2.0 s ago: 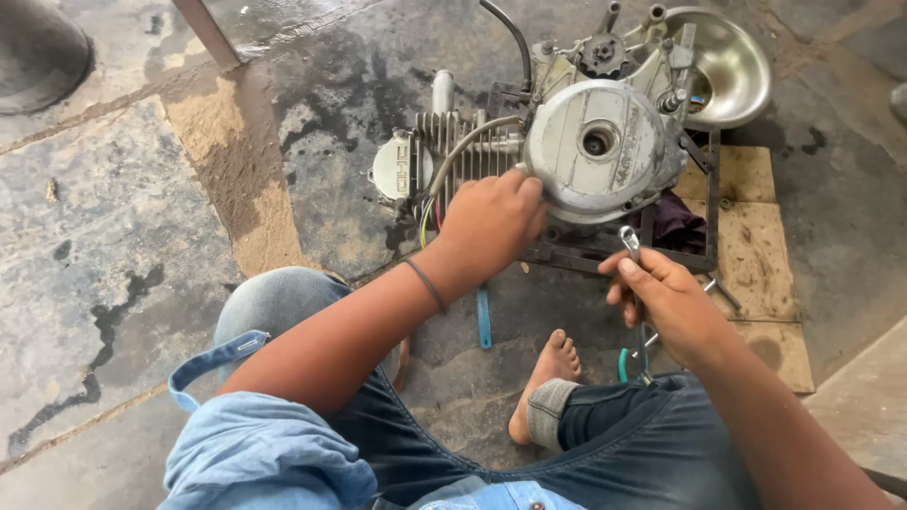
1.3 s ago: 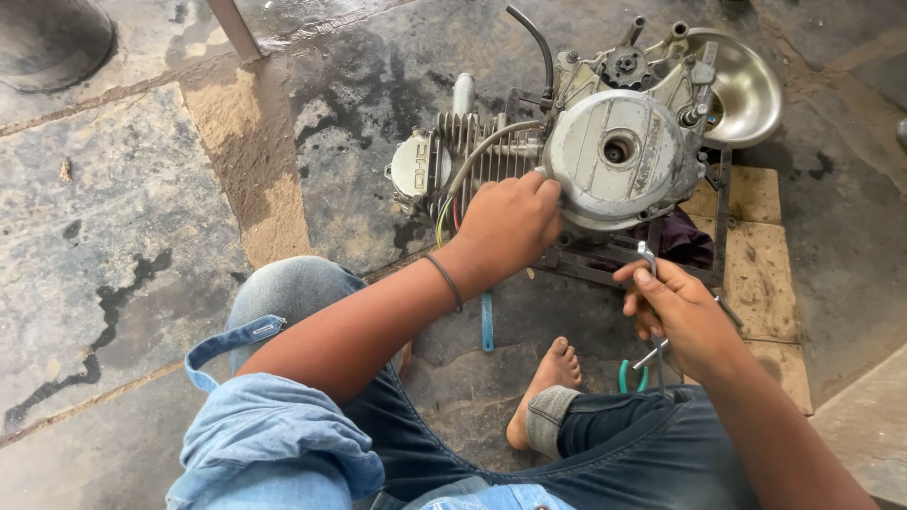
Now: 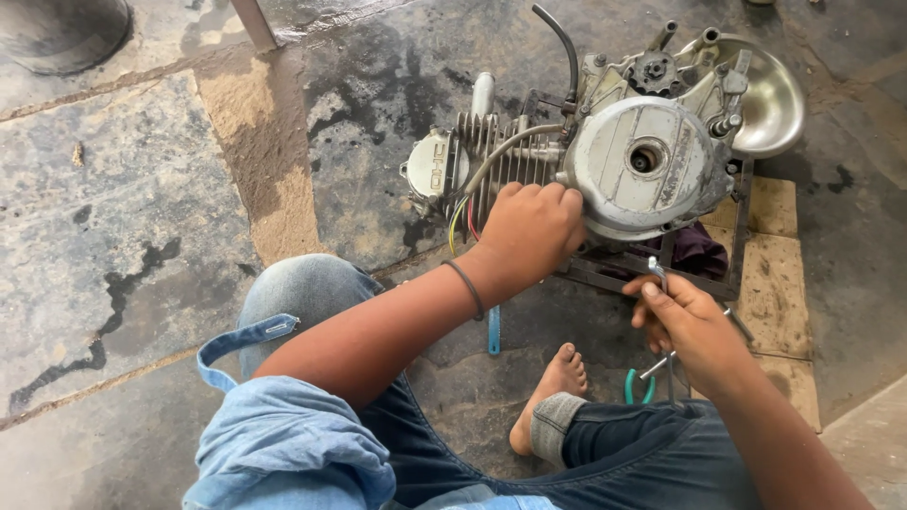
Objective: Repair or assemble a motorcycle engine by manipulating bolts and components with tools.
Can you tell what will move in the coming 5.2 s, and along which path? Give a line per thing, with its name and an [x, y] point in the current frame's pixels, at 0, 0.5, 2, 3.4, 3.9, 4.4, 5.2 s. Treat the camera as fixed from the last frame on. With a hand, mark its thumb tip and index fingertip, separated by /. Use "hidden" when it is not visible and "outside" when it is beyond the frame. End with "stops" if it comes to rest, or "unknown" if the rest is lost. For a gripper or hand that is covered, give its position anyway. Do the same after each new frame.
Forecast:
silver ring spanner: [663, 326] [657, 308] [669, 319] [668, 312] [606, 277] [586, 273] [581, 276]
left hand: [575, 221]/[564, 217] [580, 220]/[559, 209] [580, 219]/[561, 202] [573, 219]/[553, 209] [568, 229]/[571, 199] [563, 230]/[573, 196] [560, 248]/[582, 194]
right hand: [650, 288]/[629, 293] [643, 285]/[623, 289] [647, 291]/[628, 292] [644, 287]/[627, 288] [582, 276]/[597, 228] [580, 268]/[597, 211] [578, 285]/[598, 213]

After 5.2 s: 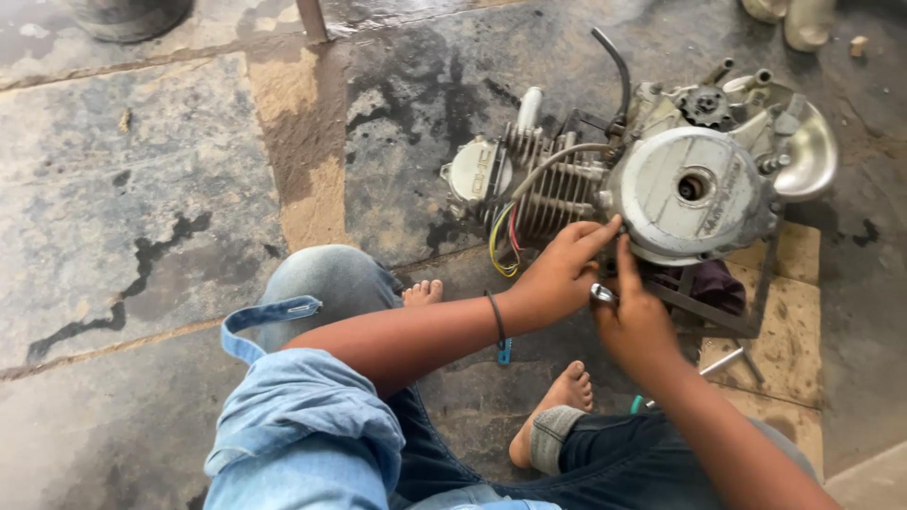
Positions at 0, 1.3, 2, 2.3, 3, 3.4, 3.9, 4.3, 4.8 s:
silver ring spanner: [608, 297] [619, 296] [614, 295] [623, 295] [617, 298] [623, 288] stops
left hand: [591, 267]/[620, 217] [600, 271]/[614, 210] [602, 297]/[618, 219] [603, 290]/[623, 221] [606, 285]/[620, 217] [610, 290]/[619, 220] [609, 289]/[613, 219] [614, 291]/[617, 221] [613, 276]/[613, 219]

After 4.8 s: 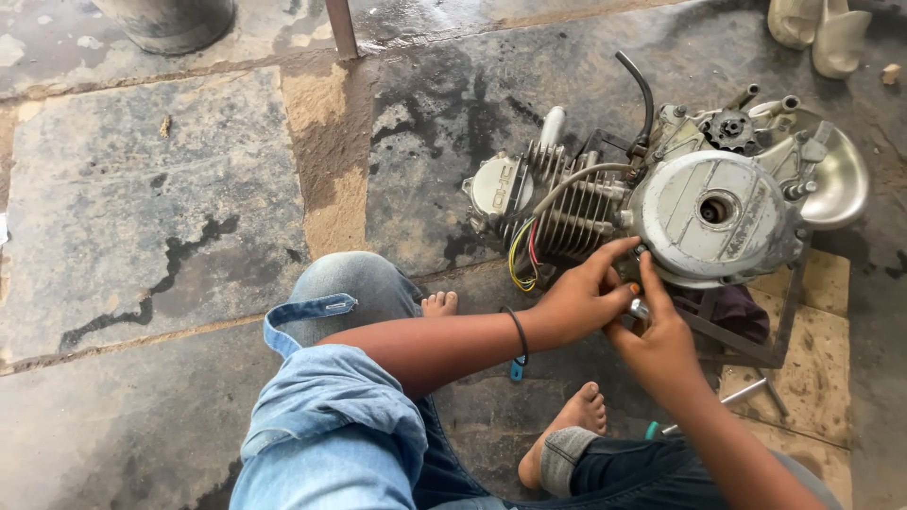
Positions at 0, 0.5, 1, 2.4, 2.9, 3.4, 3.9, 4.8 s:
silver ring spanner: [641, 313] [639, 315] [642, 311] [644, 318] [646, 317] [652, 322] [674, 335] [686, 339]
left hand: [630, 294]/[633, 237] [630, 317]/[632, 245] [638, 305]/[635, 233] [636, 306]/[637, 240] [639, 312]/[637, 240] [630, 296]/[630, 252] [626, 277]/[621, 265] [620, 274]/[603, 262]
right hand: [604, 322]/[648, 254] [613, 330]/[651, 253] [612, 319]/[649, 255] [612, 327]/[650, 258] [615, 329]/[653, 256] [616, 329]/[639, 267] [643, 330]/[647, 297] [656, 327]/[657, 302]

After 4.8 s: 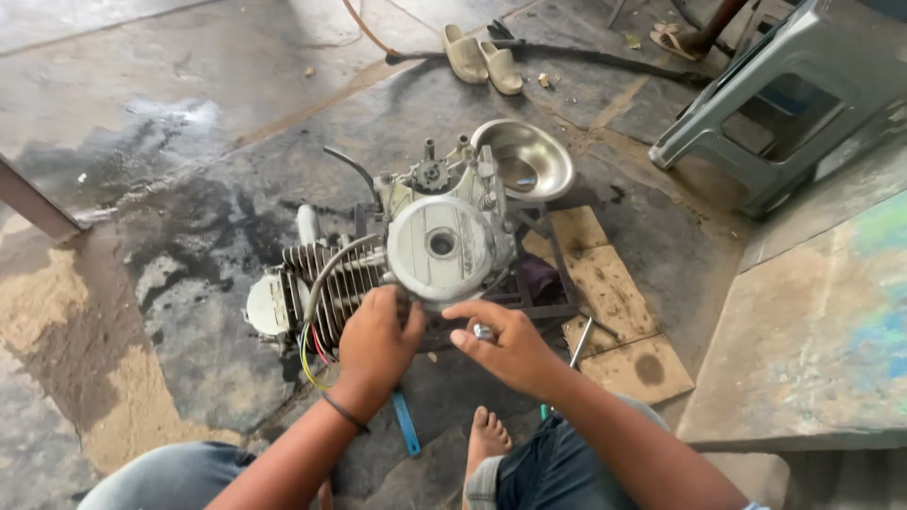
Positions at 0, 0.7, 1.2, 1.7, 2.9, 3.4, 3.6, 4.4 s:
silver ring spanner: [485, 333] [492, 332] [488, 335] [481, 348] [504, 337] [506, 336] [512, 340] [519, 338]
right hand: [458, 338]/[451, 316] [463, 337]/[455, 318] [461, 341]/[454, 321] [455, 351]/[449, 330] [478, 343]/[472, 329] [481, 341]/[475, 326] [486, 342]/[480, 327] [491, 340]/[485, 332]

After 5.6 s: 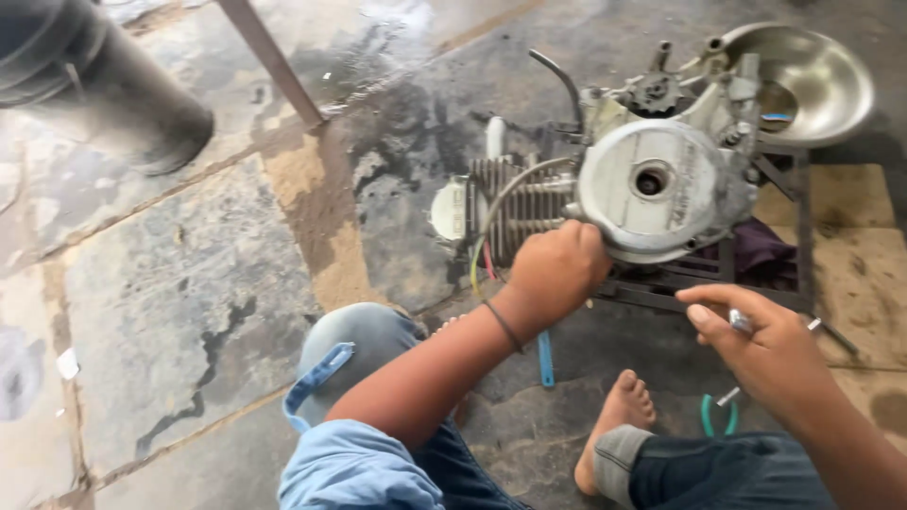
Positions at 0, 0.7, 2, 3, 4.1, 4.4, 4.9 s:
silver ring spanner: [743, 324] [731, 312] [728, 311] [678, 357] [673, 365] [688, 341] [646, 424]
left hand: [601, 251]/[584, 249] [614, 257]/[597, 248] [605, 247]/[596, 243] [593, 226]/[598, 247] [590, 254]/[585, 249] [607, 256]/[589, 251] [600, 247]/[587, 244]
right hand: [693, 318]/[685, 299] [684, 305]/[677, 291] [682, 307]/[681, 293] [641, 365]/[658, 328] [648, 377]/[662, 341] [660, 337]/[692, 308] [608, 336]/[617, 359]

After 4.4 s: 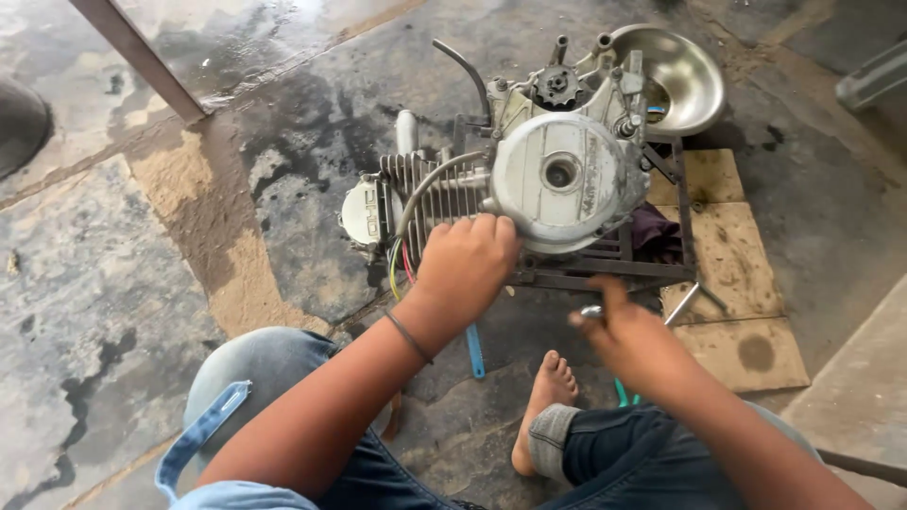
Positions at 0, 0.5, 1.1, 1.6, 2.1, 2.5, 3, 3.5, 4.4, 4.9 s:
silver ring spanner: [598, 316] [572, 399] [530, 403] [520, 355] [492, 313] [589, 309] [556, 273] [600, 303] [596, 403] [545, 344]
left hand: [519, 246]/[502, 243] [512, 237]/[499, 236] [512, 237]/[493, 236] [515, 239]/[493, 246] [517, 223]/[505, 214] [509, 226]/[493, 216] [516, 258]/[494, 250] [551, 334]/[533, 302] [536, 361]/[541, 353] [515, 287]/[526, 268]
right hand: [574, 316]/[598, 284] [529, 322]/[539, 342] [515, 384]/[518, 394] [528, 335]/[520, 318] [511, 285]/[503, 268] [555, 267]/[542, 283] [550, 283]/[553, 295] [570, 311]/[567, 305] [752, 311]/[646, 317] [549, 346]/[534, 344]

